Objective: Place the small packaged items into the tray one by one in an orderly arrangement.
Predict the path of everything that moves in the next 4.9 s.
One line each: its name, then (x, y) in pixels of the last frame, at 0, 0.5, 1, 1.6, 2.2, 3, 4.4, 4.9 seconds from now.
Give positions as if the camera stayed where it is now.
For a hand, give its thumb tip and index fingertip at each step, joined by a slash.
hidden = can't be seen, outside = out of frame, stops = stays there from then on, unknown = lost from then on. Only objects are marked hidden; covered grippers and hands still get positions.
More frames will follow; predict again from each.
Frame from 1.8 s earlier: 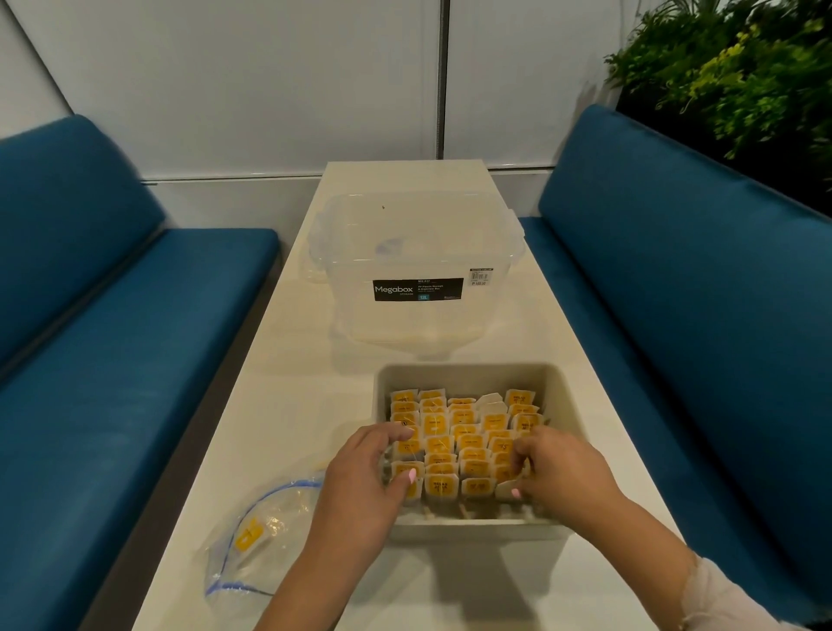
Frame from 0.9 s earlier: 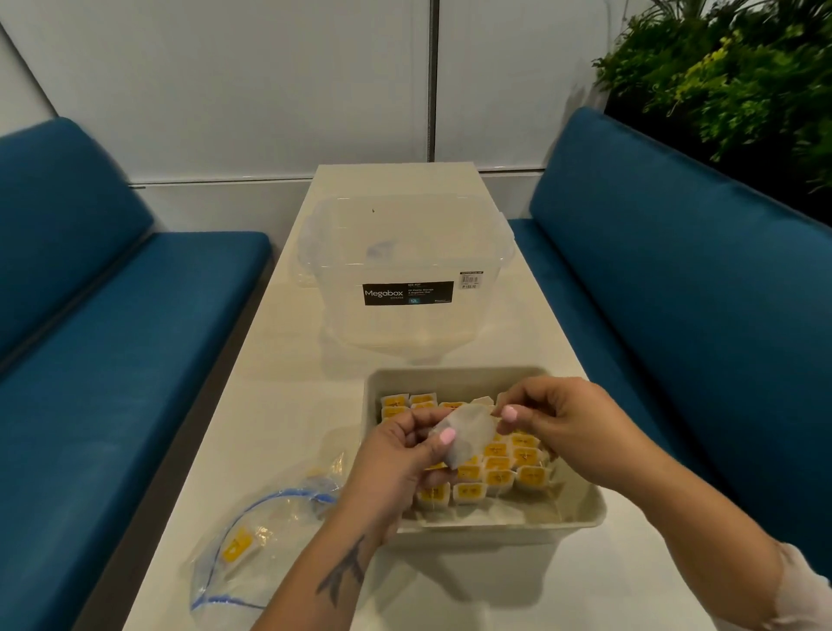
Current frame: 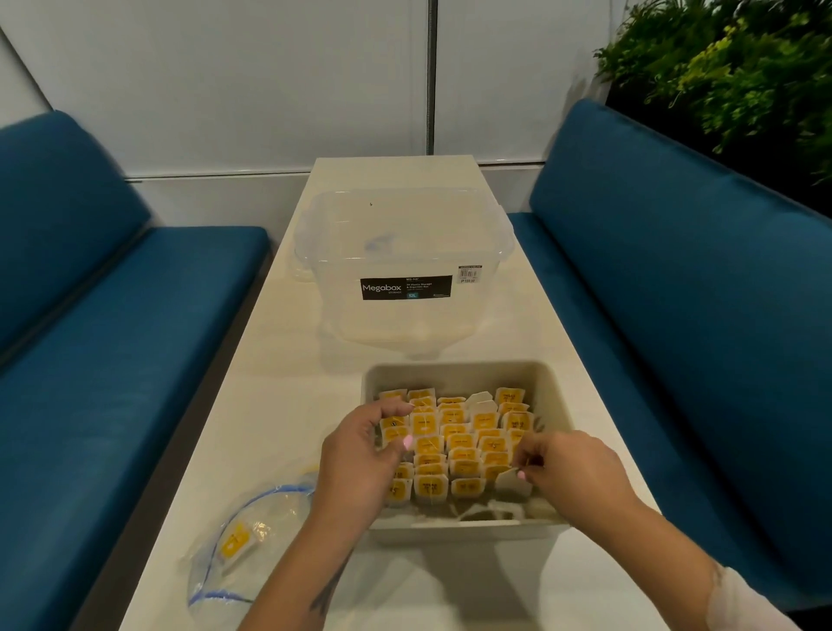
clear zip bag with blue seal: (252, 544) (252, 544) (252, 544) (252, 544) (252, 544) (212, 556) (255, 537) (255, 537)
tea bag with yellow tag: (237, 544) (237, 544) (237, 544) (237, 544) hidden hidden (276, 443) (296, 436)
left hand: (412, 434)/(418, 405) (411, 434)/(417, 408) (412, 435)/(416, 407) (395, 433)/(404, 405) (274, 506)/(259, 461) (244, 474)/(261, 471) (277, 476)/(272, 444) (304, 412)/(314, 414)
right hand: (513, 460)/(508, 458) (502, 458)/(502, 457) (499, 466)/(501, 459) (510, 472)/(510, 463) (371, 474)/(378, 461) (301, 506)/(299, 482) (299, 422)/(282, 430) (307, 422)/(307, 409)

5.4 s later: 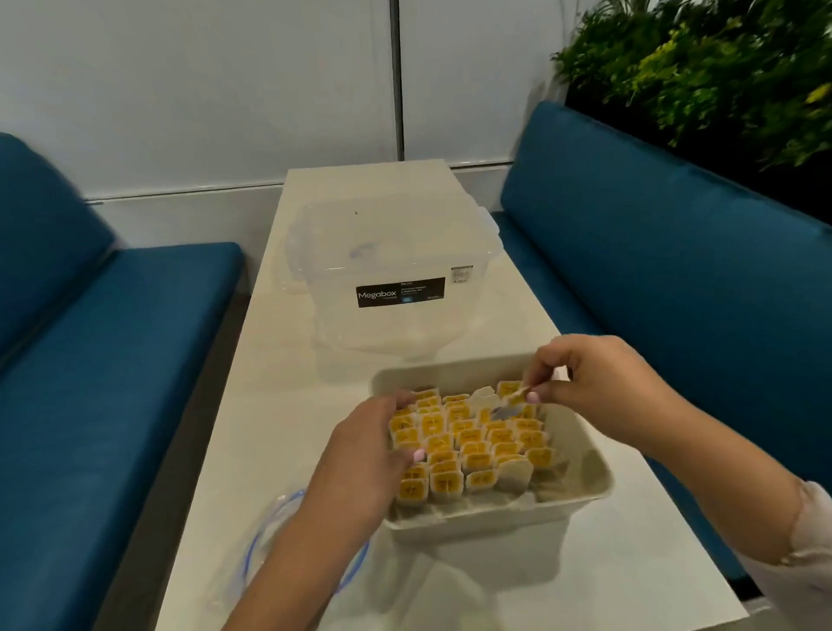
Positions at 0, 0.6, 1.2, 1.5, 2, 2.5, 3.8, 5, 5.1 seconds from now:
clear zip bag with blue seal: (266, 546) (266, 546) (266, 546) (266, 546) (266, 546) (298, 539) (262, 539) (218, 528) (218, 528)
tea bag with yellow tag: (511, 403) (559, 472) (547, 471) stops
left hand: (421, 444)/(418, 387) (457, 495)/(430, 414) (461, 493)/(434, 416) (460, 490)/(433, 415) (393, 442)/(413, 406) (272, 504)/(283, 478) (227, 586)/(247, 539) (172, 435)/(172, 412) (173, 414)/(215, 391)
right hand: (519, 395)/(521, 394) (547, 445)/(543, 438) (532, 454)/(536, 436) (537, 455)/(534, 432) (521, 452)/(523, 425) (354, 486)/(346, 471) (317, 514)/(315, 507) (312, 417)/(293, 402) (296, 407)/(279, 392)

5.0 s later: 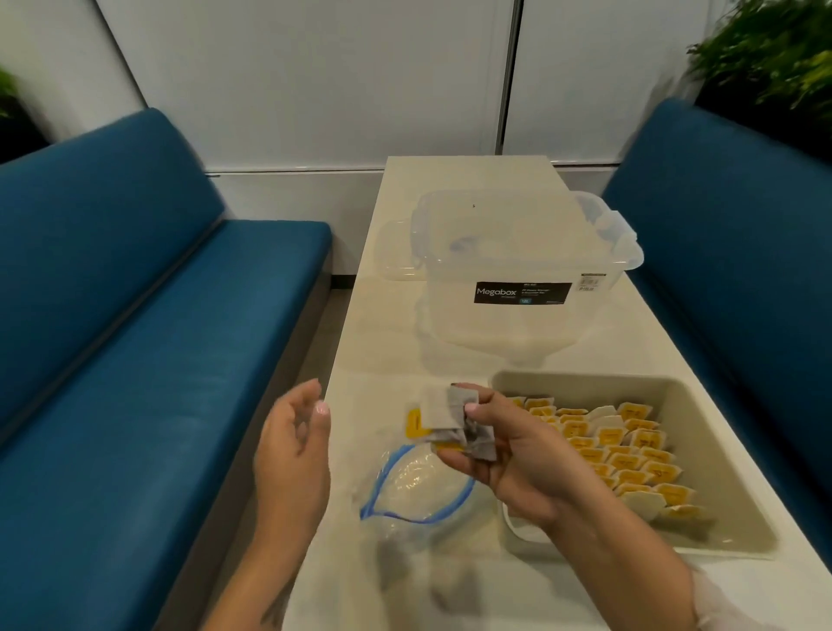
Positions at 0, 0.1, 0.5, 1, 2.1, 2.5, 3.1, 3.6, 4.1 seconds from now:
tea bag with yellow tag: hidden hidden hidden (430, 449) (479, 428) (523, 432) (570, 419) (536, 514) (527, 516)
tea bag with yellow tag: hidden hidden hidden (398, 421) (428, 436) (474, 423) (497, 428) (463, 455) (468, 452)
tea bag with yellow tag: hidden hidden hidden (396, 468) (444, 482) (478, 474) (491, 469) (449, 479) (455, 479)
left hand: (322, 404)/(320, 382) (337, 386)/(369, 369) (349, 396)/(431, 382) (395, 389)/(442, 378) (474, 430)/(483, 408) (517, 425)/(514, 402) (516, 418)/(512, 392) (456, 415)/(467, 395) (460, 414)/(482, 398)
right hand: (459, 411)/(442, 392) (446, 398)/(434, 381) (414, 444)/(385, 429) (418, 496)/(405, 412) (464, 390)/(468, 377) (495, 396)/(503, 395) (567, 401)/(573, 400) (540, 492)/(533, 484) (534, 493)/(528, 484)

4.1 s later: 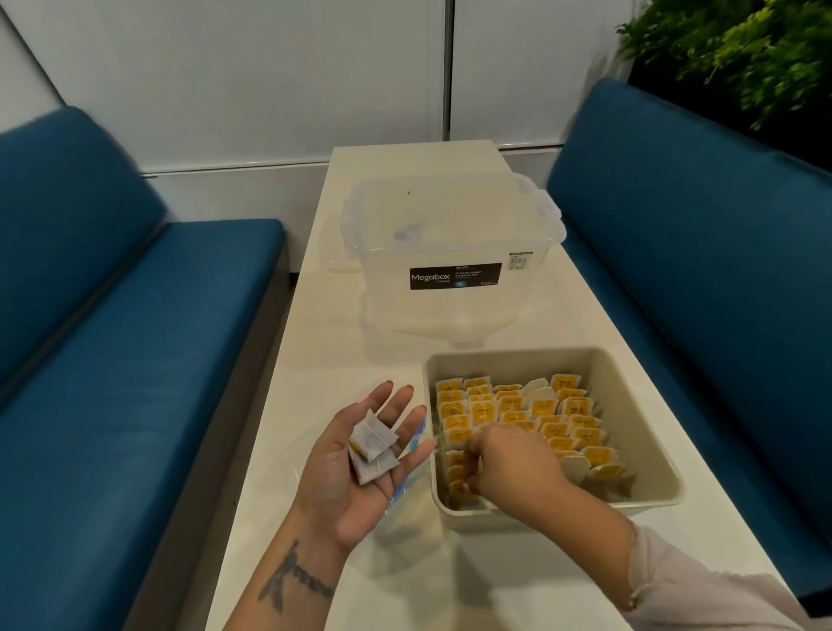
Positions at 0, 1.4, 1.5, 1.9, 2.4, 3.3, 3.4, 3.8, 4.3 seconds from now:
tea bag with yellow tag: (372, 436) (453, 390) (456, 387) (482, 385) (511, 483) (508, 493) stops
tea bag with yellow tag: (374, 464) (415, 439) (415, 435) (415, 432) (402, 427) (415, 434) (427, 437) (460, 442) (508, 397)
left hand: (375, 400)/(402, 382) (449, 407)/(461, 378) (450, 403)/(448, 373) (430, 383)/(433, 363) (406, 379)/(419, 361) (374, 369)/(451, 375) (380, 368)/(463, 378) (417, 358)/(505, 383) (511, 418)/(504, 389)
right hand: (468, 469)/(463, 462) (465, 362)/(452, 356) (467, 350)/(456, 353) (487, 371)/(490, 371) (513, 469)/(514, 464) (502, 401)/(510, 395) (494, 384)/(494, 379) (450, 414)/(460, 410) (513, 385)/(523, 384)

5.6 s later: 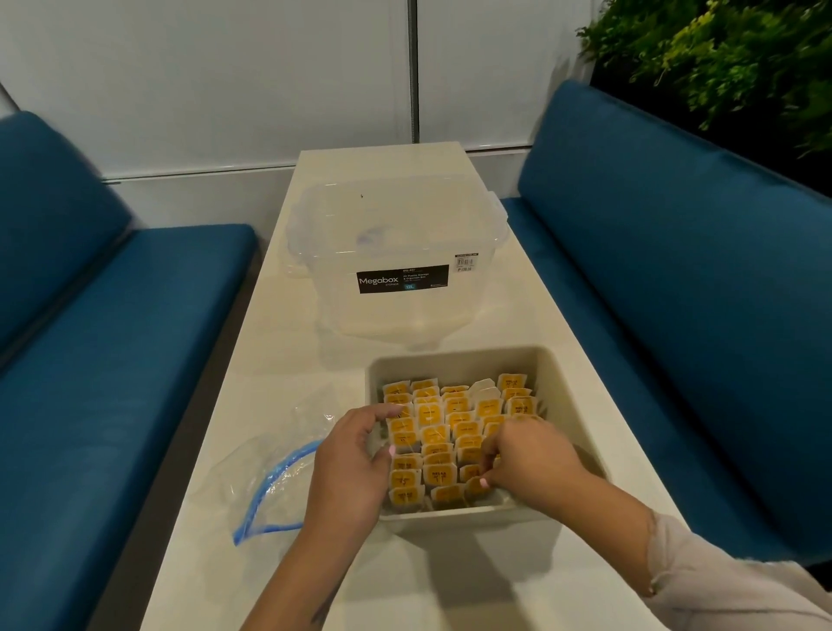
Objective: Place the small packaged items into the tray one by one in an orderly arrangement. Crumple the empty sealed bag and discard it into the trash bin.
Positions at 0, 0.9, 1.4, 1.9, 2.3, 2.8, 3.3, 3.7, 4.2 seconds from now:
clear zip bag with blue seal: (269, 484) (269, 484) (315, 471) (293, 463) (201, 444) (326, 423) (335, 428) (357, 432) (329, 426)
left hand: (396, 434)/(401, 400) (321, 428)/(335, 373) (333, 517)/(278, 421) (278, 486)/(271, 433) (211, 466)/(259, 403) (314, 411)/(332, 378) (310, 404)/(307, 429) (313, 424)/(354, 436) (332, 394)/(358, 387)
right hand: (471, 473)/(476, 467) (488, 405)/(502, 402) (389, 395)/(397, 382) (287, 512)/(294, 485) (296, 413)/(346, 359) (385, 398)/(368, 357) (429, 338)/(395, 368) (408, 414)/(396, 379) (377, 448)/(346, 379)

